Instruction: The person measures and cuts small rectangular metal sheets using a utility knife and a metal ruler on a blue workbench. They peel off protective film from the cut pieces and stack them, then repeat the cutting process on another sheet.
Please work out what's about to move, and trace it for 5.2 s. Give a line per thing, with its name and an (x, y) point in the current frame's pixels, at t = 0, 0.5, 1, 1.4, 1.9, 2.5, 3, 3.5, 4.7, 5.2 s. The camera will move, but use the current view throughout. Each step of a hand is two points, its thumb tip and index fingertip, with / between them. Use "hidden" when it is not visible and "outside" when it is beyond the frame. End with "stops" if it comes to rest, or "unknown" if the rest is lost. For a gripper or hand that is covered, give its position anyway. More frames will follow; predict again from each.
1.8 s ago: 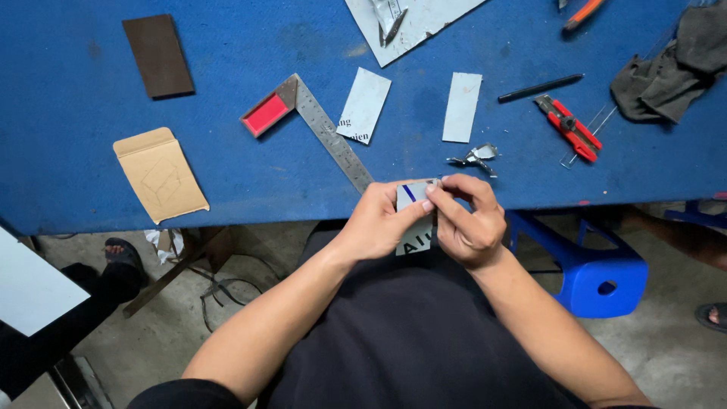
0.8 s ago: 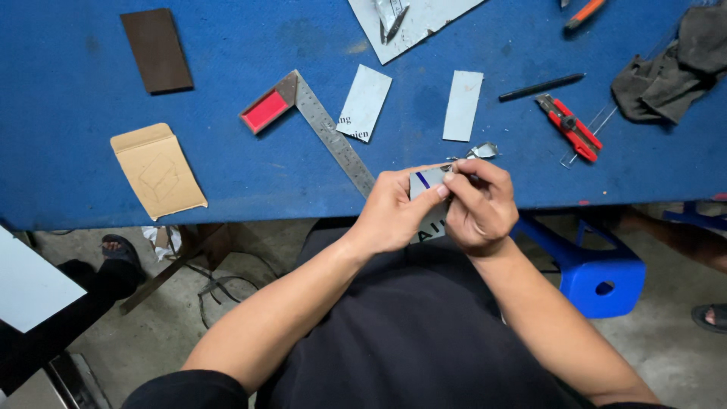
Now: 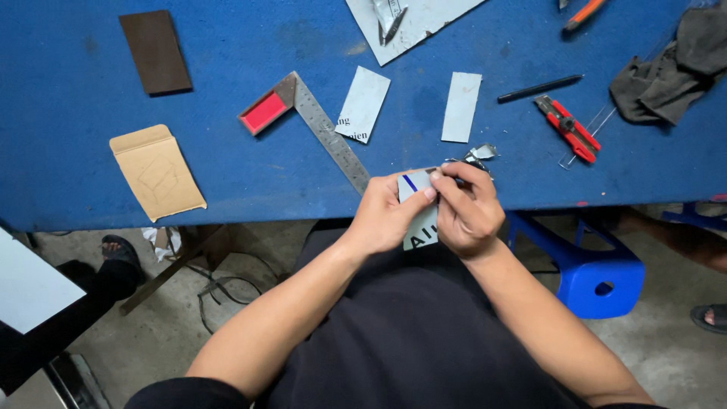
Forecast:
small brown metal piece with lettered film: (418, 208) (412, 206) (416, 195) (407, 202) (401, 198) (375, 180) (334, 153) (155, 55) (163, 37) (190, 32)
stack of brown metal pieces: (156, 52) (156, 52) (156, 52) (156, 52) (156, 52) (156, 52) (156, 52) (156, 52) (159, 28) (187, 23)
dark curled film strip: hidden hidden hidden hidden hidden (377, 208) (360, 218) (399, 216) (515, 137) (509, 140)
left hand: (433, 189)/(437, 187) (423, 182)/(434, 194) (412, 163)/(427, 197) (403, 163)/(430, 176) (398, 164)/(426, 162) (358, 146)/(398, 153) (302, 125)/(351, 121) (161, 36)/(166, 39) (185, 56)/(116, 20) (220, 52)/(166, 12)
right hand: (436, 178)/(435, 177) (430, 168)/(428, 169) (433, 175)/(436, 178) (417, 203)/(422, 202) (410, 177)/(412, 168) (390, 208)/(382, 210) (383, 243)/(376, 247) (428, 215)/(411, 207) (512, 159)/(515, 143) (506, 164)/(507, 149)

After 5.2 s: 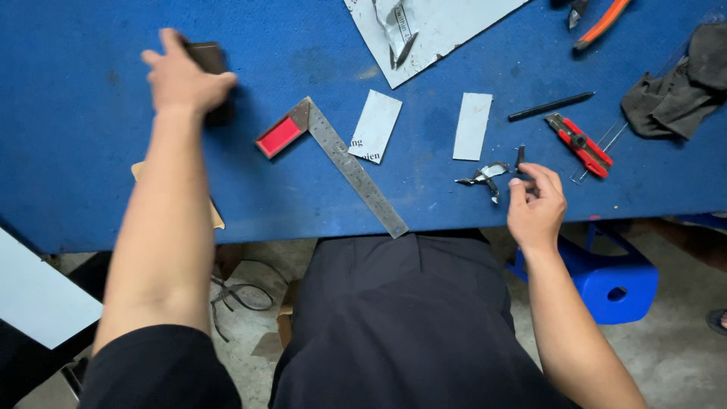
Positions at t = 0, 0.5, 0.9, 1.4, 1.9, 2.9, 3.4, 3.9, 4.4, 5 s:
small brown metal piece with lettered film: (208, 65) (282, 42) (283, 44) (281, 46) (281, 46) (279, 47) (264, 54) (258, 56) (261, 65) (261, 65)
stack of brown metal pieces: (208, 62) (287, 40) (293, 45) (291, 71) stops
small brown metal piece with plain white film: (473, 126) (473, 126) (473, 126) (473, 126) (437, 148) (433, 171) (438, 170) (437, 170) (421, 179) (431, 195)
dark curled film strip: (520, 158) (525, 163) (541, 161) (534, 161) stops
left hand: (235, 77)/(183, 42) (298, 53)/(257, 11) (302, 50)/(256, 12) (304, 36)/outside (429, 169)/(408, 134) (309, 76)/(269, 51) (272, 86)/(257, 64) (274, 90)/(264, 80) (426, 171)/(429, 161) (438, 195)/(451, 184)
right hand: (517, 181)/(518, 166) (522, 184)/(524, 169) (538, 169)/(543, 163) (477, 150)/(500, 128) (426, 181)/(450, 149) (441, 173)/(444, 165) (444, 173)/(448, 164) (443, 173)/(450, 162) (436, 175)/(435, 172) (453, 171)/(455, 165)

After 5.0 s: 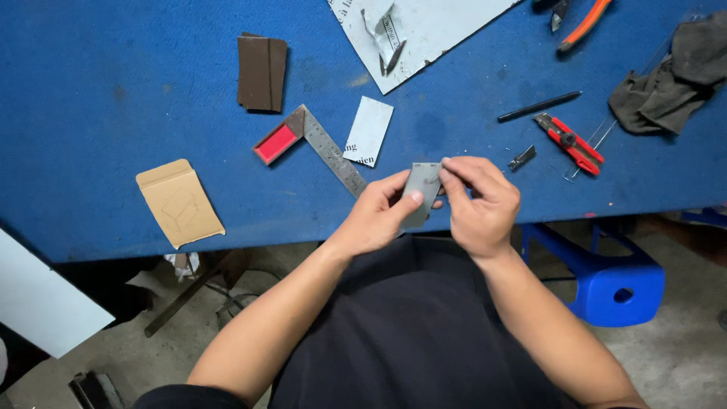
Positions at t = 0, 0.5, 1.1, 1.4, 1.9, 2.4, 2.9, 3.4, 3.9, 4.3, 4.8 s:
small brown metal piece with plain white film: (421, 191) (429, 189) (438, 208) (436, 217) (442, 210) (451, 200) (427, 206) (411, 188) (391, 177) (397, 179) (403, 188)
white and black film strip: hidden hidden hidden hidden hidden hidden (445, 226) (419, 235) (414, 241) (422, 236) (473, 202)
left hand: (429, 192)/(442, 181) (431, 206)/(442, 173) (439, 219)/(450, 193) (439, 225)/(449, 198) (447, 219)/(456, 206) (452, 199)/(471, 209) (409, 182)/(451, 187) (394, 162)/(431, 168) (361, 152)/(408, 153) (367, 152)/(409, 149) (415, 170)/(406, 164)
right hand: (443, 168)/(444, 162) (453, 167)/(450, 169) (468, 188)/(468, 197) (461, 205)/(463, 211) (460, 194)/(466, 183) (470, 179)/(468, 178) (439, 213)/(438, 206) (428, 238)/(427, 237) (429, 260)/(425, 261) (431, 249)/(426, 257) (477, 184)/(465, 170)

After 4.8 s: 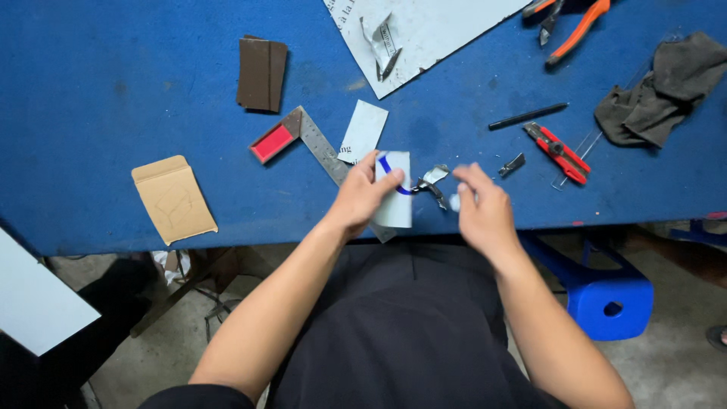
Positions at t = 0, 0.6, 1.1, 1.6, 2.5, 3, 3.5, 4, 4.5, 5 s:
small brown metal piece with plain white film: (393, 189) (412, 203) (395, 230) (384, 207) (265, 134) (258, 49) (265, 57) (250, 59) stops
crumpled black and white film scrap: (432, 180) (432, 180) (432, 180) (432, 180) (432, 180) (432, 180) (432, 180) (425, 181) (392, 168) (416, 167)
dark curled film strip: (511, 165) (511, 165) (511, 165) (511, 165) (511, 165) (511, 165) (480, 158) hidden hidden hidden
white and black film strip: (458, 200) (475, 184) (475, 184) (475, 184) (475, 184) (475, 184) (446, 166) hidden hidden hidden
white film strip with blue stripe: hidden hidden hidden (398, 202) (385, 259) (490, 178) (474, 168) hidden hidden hidden
left hand: (405, 171)/(397, 166) (427, 207)/(438, 194) (417, 211)/(439, 209) (379, 168)/(415, 167) (217, 111)/(255, 94) (280, 42)/(238, 46) (288, 75)/(246, 31) (376, 157)/(367, 130) (393, 157)/(407, 159) (384, 134)/(408, 118)
right hand: (464, 186)/(453, 173) (420, 189)/(418, 179) (416, 192)/(414, 192) (402, 218)/(403, 213) (410, 258)/(399, 261) (508, 172)/(509, 171) (456, 189)/(475, 173) (433, 186)/(423, 182) (400, 196)/(388, 177) (407, 178)/(416, 132)

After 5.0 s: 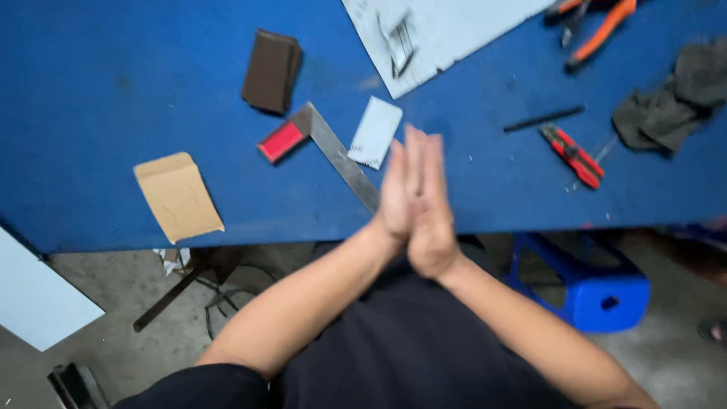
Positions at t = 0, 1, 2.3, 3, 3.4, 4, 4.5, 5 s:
steel try square with red handle: (326, 140) (326, 140) (326, 140) (326, 140) (326, 140) (324, 149) (338, 179) (408, 188)
crumpled black and white film scrap: (433, 177) (475, 175) (428, 195) (502, 86) (504, 32) stops
curled printed film scrap: (398, 43) (419, 86) hidden hidden hidden hidden hidden hidden
left hand: (400, 142)/(423, 125) (419, 96)/(431, 66) (396, 163)/(434, 163) (306, 71)/(252, 32) (295, 85)/(247, 41) (298, 171)/(264, 134) (311, 203)/(290, 195) (341, 191)/(330, 192)
right hand: (427, 191)/(437, 144) (477, 175)/(486, 156) (450, 162)/(468, 109) (484, 88)/(510, 49) (424, 151)/(431, 126) (378, 218)/(386, 189) (398, 211)/(403, 184) (453, 217)/(452, 193)

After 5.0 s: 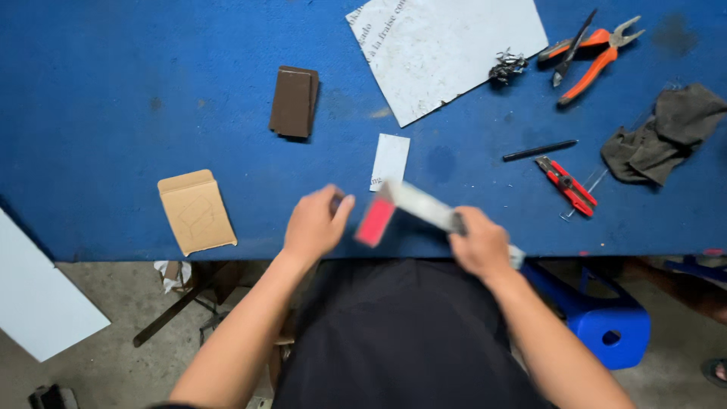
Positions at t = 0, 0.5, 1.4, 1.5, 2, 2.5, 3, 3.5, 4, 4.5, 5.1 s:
steel try square with red handle: (416, 203) (532, 178) (395, 168) (396, 171) (405, 169) stops
small white metal piece with black lettering: (390, 162) (415, 170) stops
left hand: (354, 202)/(343, 204) (399, 201)/(428, 162) (367, 191)/(350, 152) (368, 194)/(352, 158) (405, 188)/(360, 156) (404, 184)/(358, 158) (407, 186)/(358, 160) (410, 186)/(357, 159) (411, 184)/(361, 152) (411, 185)/(367, 153) (412, 183)/(367, 153)
right hand: (457, 234)/(456, 211) (529, 221)/(558, 207) (429, 189)/(432, 170) (431, 190)/(441, 167) (442, 189)/(454, 171) (424, 199)/(439, 158) (424, 193)/(435, 164) (422, 191)/(436, 164) (432, 192)/(444, 171) (435, 190)/(443, 172) (431, 195)/(441, 164)

